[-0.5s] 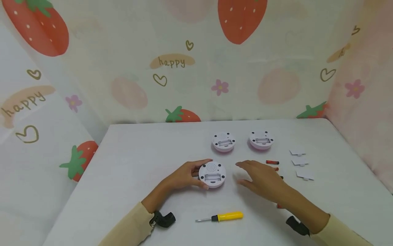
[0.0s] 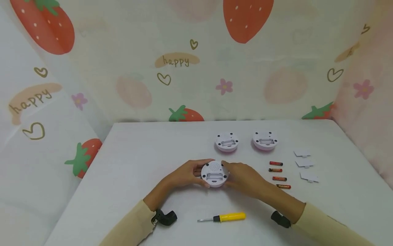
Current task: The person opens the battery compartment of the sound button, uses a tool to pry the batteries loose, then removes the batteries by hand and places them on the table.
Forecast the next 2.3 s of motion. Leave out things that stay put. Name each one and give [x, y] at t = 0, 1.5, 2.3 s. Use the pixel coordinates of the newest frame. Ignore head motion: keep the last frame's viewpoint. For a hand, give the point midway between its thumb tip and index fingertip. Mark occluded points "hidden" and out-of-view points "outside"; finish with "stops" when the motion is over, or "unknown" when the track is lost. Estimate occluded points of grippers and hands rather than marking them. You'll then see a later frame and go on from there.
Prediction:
round white sound button: [214, 174] [184, 142] [184, 143]
left hand: [209, 169] [181, 142] [180, 142]
right hand: [219, 171] [189, 140] [189, 141]

